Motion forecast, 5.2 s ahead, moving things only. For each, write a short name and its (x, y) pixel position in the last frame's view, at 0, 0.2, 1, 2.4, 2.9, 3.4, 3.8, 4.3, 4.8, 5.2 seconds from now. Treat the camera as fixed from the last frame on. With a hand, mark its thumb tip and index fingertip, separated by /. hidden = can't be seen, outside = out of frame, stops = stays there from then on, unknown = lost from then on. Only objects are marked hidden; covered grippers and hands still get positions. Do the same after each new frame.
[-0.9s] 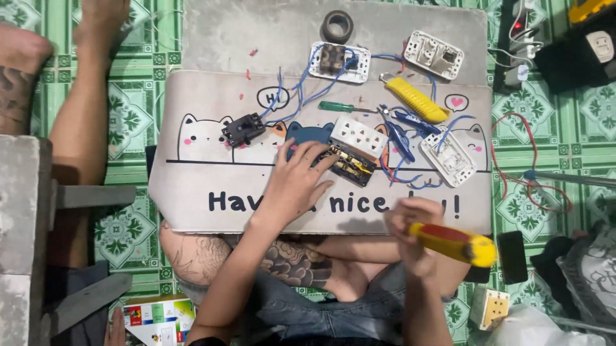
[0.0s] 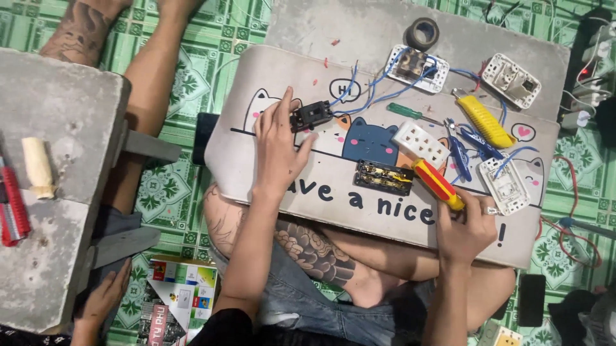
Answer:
yellow and red screwdriver: (444, 189) (439, 183) (441, 182) (408, 164) stops
black circuit breaker with blue wires: (311, 116) (309, 115) (306, 119) (331, 137) (337, 147) (330, 146) stops
left hand: (310, 135)/(287, 89) (301, 129)/(295, 102) (299, 130)/(290, 114) (338, 145)/(346, 128) (350, 172)/(369, 154) (380, 192)/(387, 173) (376, 194)/(388, 171) (384, 199)/(391, 162) (308, 210)/(323, 205) (394, 216)/(377, 213)
right hand: (447, 194)/(458, 190) (441, 190)/(456, 185) (437, 187)/(455, 184) (469, 181)/(468, 181) (468, 222)/(468, 222) (463, 206)/(472, 201) (506, 231)/(496, 224) (590, 172)/(576, 166) (513, 207)/(516, 197) (490, 221)/(498, 202)

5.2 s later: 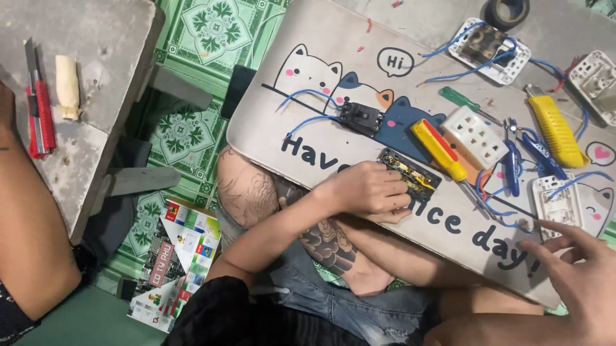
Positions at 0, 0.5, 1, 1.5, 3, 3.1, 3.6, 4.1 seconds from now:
black socket base with brass contacts: (409, 175) (409, 175) (414, 176) (415, 175) (411, 181) (410, 188) stops
left hand: (413, 208)/(396, 201) (404, 199)/(431, 163) (404, 191)/(428, 162) (408, 189)/(428, 164) (406, 197)/(426, 171) (407, 203)/(428, 173) stops
right hand: (524, 242)/(540, 223) (519, 243)/(523, 237) (547, 266)/(562, 250) (527, 233)/(532, 220) (596, 203)/(603, 198) (597, 202)/(601, 199) (603, 199)/(606, 197) (584, 130)/(594, 119)

